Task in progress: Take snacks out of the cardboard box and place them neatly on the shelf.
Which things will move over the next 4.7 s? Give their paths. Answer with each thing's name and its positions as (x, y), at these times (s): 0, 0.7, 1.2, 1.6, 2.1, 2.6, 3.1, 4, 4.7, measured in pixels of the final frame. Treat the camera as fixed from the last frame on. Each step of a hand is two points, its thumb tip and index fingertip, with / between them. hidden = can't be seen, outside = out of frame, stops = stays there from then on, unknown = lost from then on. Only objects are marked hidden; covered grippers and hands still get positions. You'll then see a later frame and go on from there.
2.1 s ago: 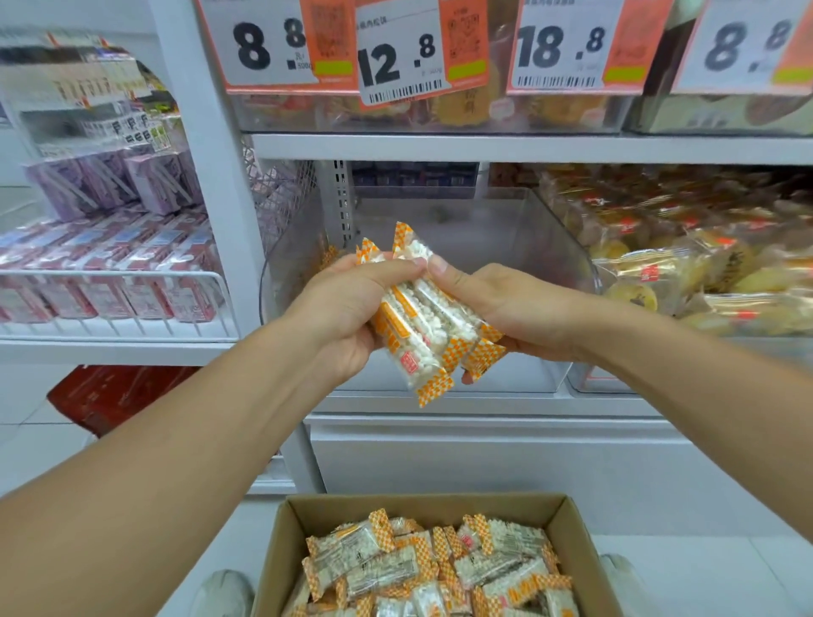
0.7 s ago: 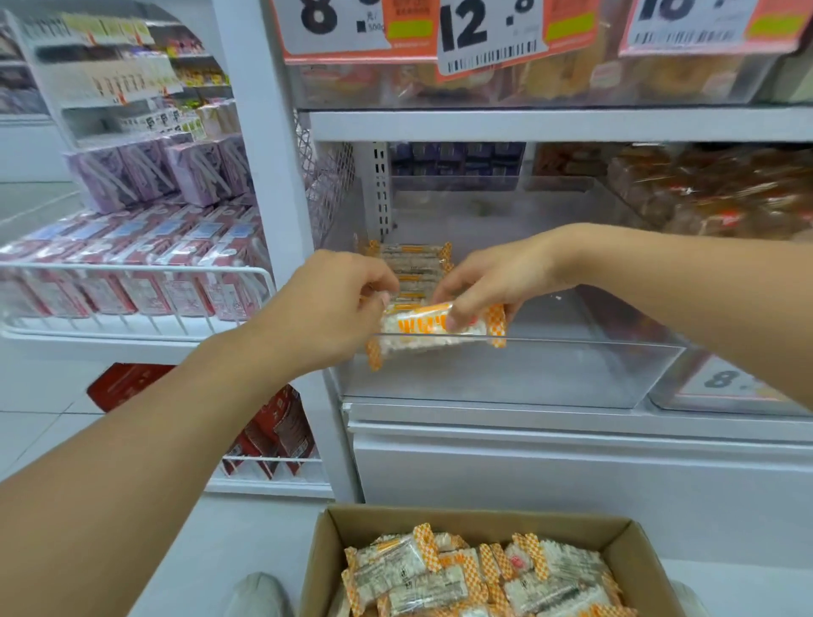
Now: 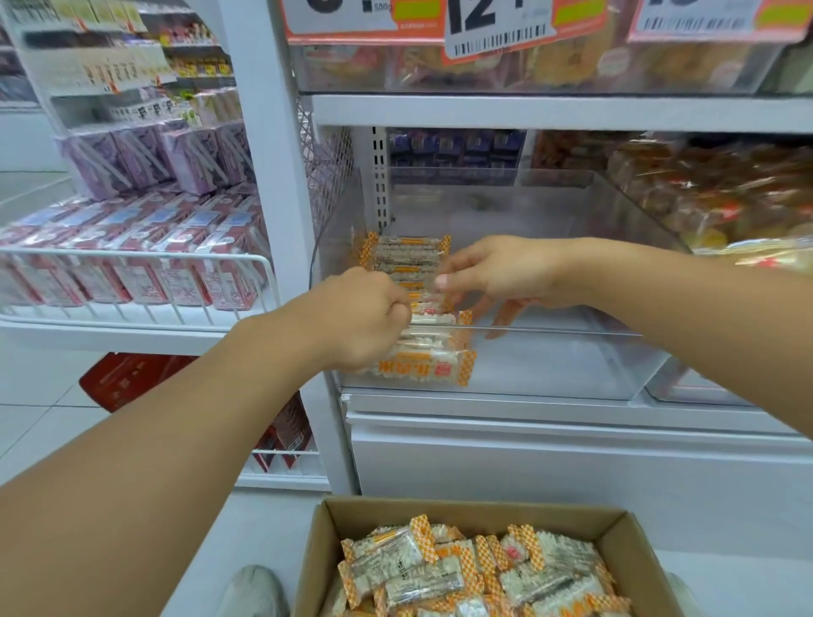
bunch of orange-and-white snack bars: hidden hidden hidden hidden hidden hidden (457, 584) (445, 602) (556, 413)
left hand: (403, 298)/(398, 329) (406, 289)/(375, 346) (400, 294)/(380, 332) (441, 536)/(419, 500) outside/(382, 611) outside/(363, 604) (460, 568)/(437, 566) outside/(406, 602) (589, 404)/(562, 391)
right hand: (434, 284)/(436, 294) (452, 295)/(465, 335) (448, 317)/(456, 357) (492, 465)/(509, 482) outside outside (560, 583)/(579, 600) (500, 569)/(508, 567) (596, 284)/(575, 352)

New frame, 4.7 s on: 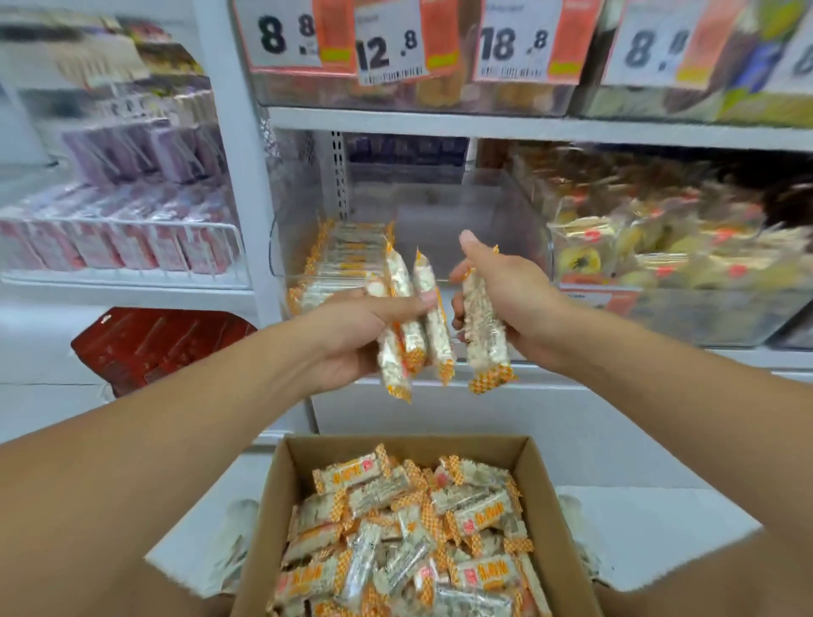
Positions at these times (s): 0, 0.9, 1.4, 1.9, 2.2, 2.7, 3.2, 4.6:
bunch of orange-and-white snack bars: (432, 321) (432, 311) (437, 285) (403, 211) (388, 222) (413, 237) (429, 243) (425, 242)
left hand: (441, 305)/(441, 310) (464, 310)/(475, 301) (423, 197)/(455, 271) (382, 161)/(403, 185) (377, 196)/(374, 195) (377, 148)/(392, 192) (358, 263)/(350, 288) (363, 261)/(362, 268)
right hand: (455, 235)/(448, 282) (469, 314)/(417, 235) (470, 258)/(435, 242) (387, 190)/(418, 167) (386, 239)/(397, 196) (399, 260)/(405, 219) (420, 260)/(429, 226) (408, 225)/(423, 224)

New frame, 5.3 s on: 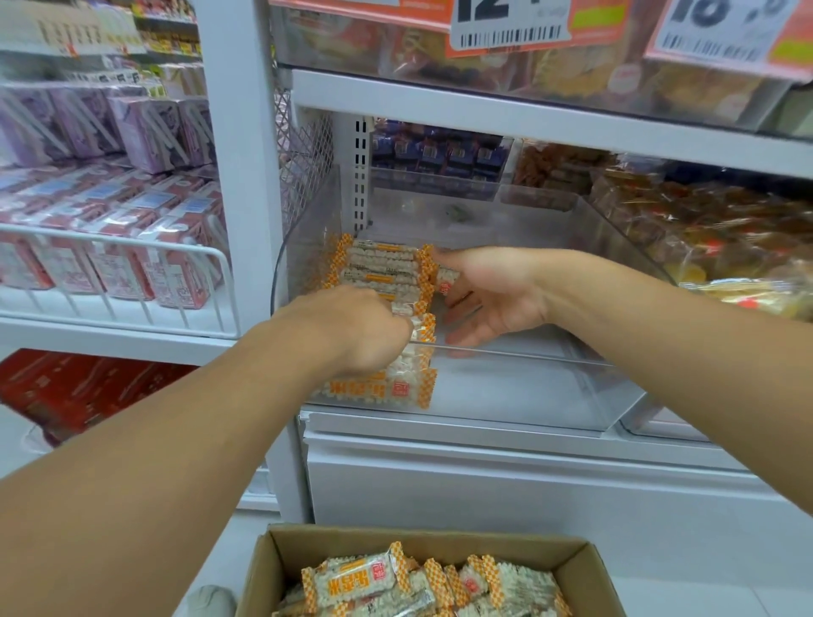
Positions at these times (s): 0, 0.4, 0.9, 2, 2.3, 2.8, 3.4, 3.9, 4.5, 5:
bunch of orange-and-white snack bars: hidden hidden hidden hidden hidden hidden hidden outside outside (566, 515)
left hand: (397, 311)/(363, 335) (393, 308)/(376, 332) (389, 318)/(388, 331) (390, 317)/(392, 320) (403, 299)/(396, 296) outside outside outside outside (568, 559)/(567, 532)
right hand: (427, 259)/(429, 305) (419, 261)/(433, 300) (424, 258)/(422, 334) (515, 222)/(513, 251) (499, 209)/(510, 220) outside outside outside outside (608, 472)/(547, 462)

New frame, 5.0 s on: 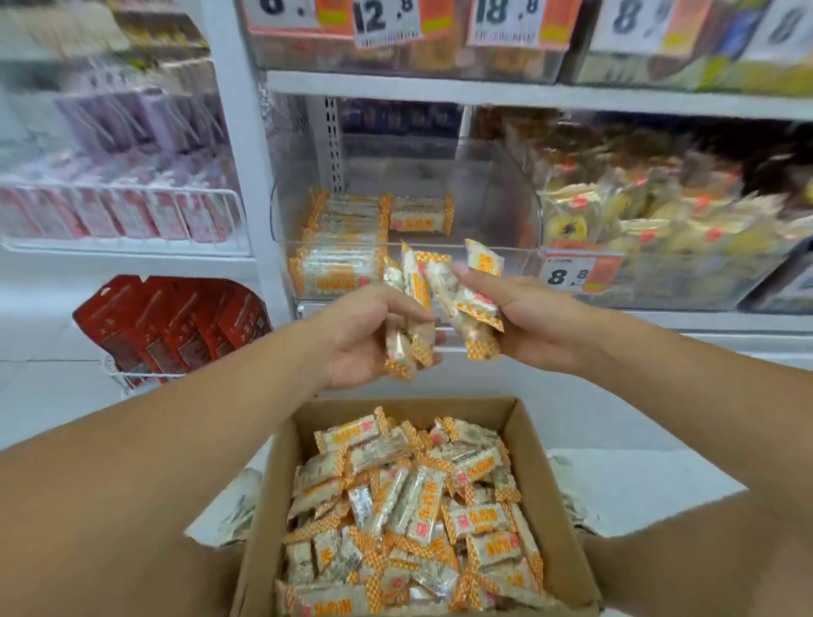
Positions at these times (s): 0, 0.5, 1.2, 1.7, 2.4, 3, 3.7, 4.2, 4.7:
bunch of orange-and-white snack bars: (438, 305) (412, 191) (404, 188) (399, 187) (402, 162) (422, 221) (418, 227) stops
left hand: (434, 320)/(444, 319) (430, 189)/(436, 198) (400, 173)/(406, 186) (437, 179)/(412, 190) (389, 148)/(412, 157) (360, 213)/(333, 250) stops
right hand: (449, 270)/(436, 288) (439, 168)/(420, 177) (406, 207)/(395, 207) (397, 189)/(378, 207) (421, 155)/(381, 177) (414, 240)/(416, 203) (416, 247)/(395, 191) (443, 250)/(458, 220) (422, 247)/(435, 229)

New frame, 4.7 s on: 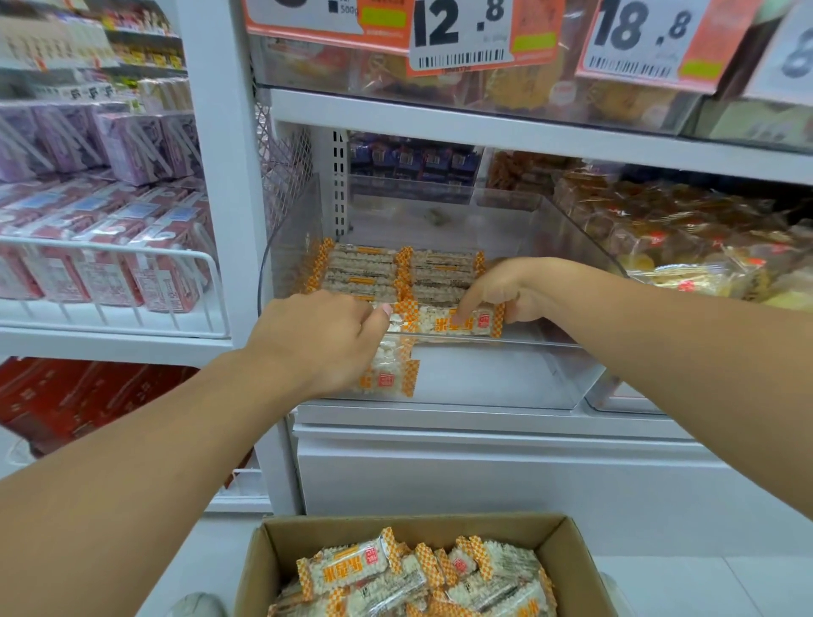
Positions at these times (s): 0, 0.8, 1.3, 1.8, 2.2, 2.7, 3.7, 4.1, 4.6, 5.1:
left hand: (392, 294)/(350, 341) (387, 296)/(349, 341) (389, 293)/(350, 338) (389, 294)/(353, 341) (389, 295)/(352, 341) (392, 293)/(380, 307) outside outside outside (348, 602)/(348, 608)
right hand: (452, 325)/(461, 297) (456, 228)/(456, 262) (448, 281)/(474, 280) (462, 346)/(479, 326) (456, 330)/(485, 322) (471, 275)/(510, 271) outside outside outside outside

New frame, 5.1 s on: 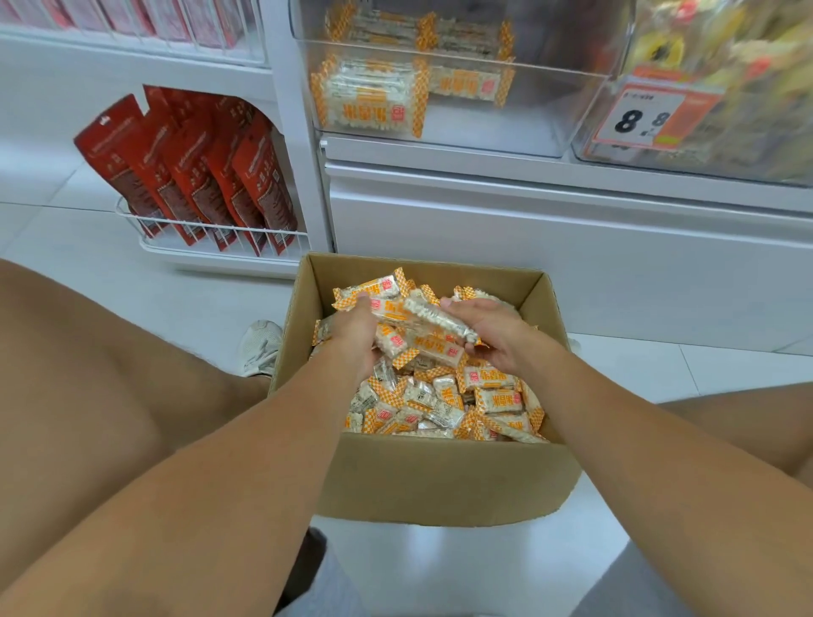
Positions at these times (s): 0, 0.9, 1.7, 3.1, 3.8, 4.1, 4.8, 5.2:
bunch of orange-and-white snack bars: (422, 328) (399, 337) (406, 298) (479, 26) (478, 99) (476, 90) (469, 100) (468, 91)
left hand: (369, 294)/(370, 308) (414, 314)/(363, 313) (416, 287)/(375, 263) (484, 31)/(468, 23) (464, 105)/(458, 78) (469, 102)/(451, 78) (447, 95)/(433, 78) (438, 101)/(429, 78)
right hand: (441, 302)/(449, 311) (409, 341)/(407, 331) (403, 301)/(431, 317) outside (511, 84)/(504, 81) (477, 86)/(504, 70) (480, 101)/(510, 107) (487, 120)/(509, 89)

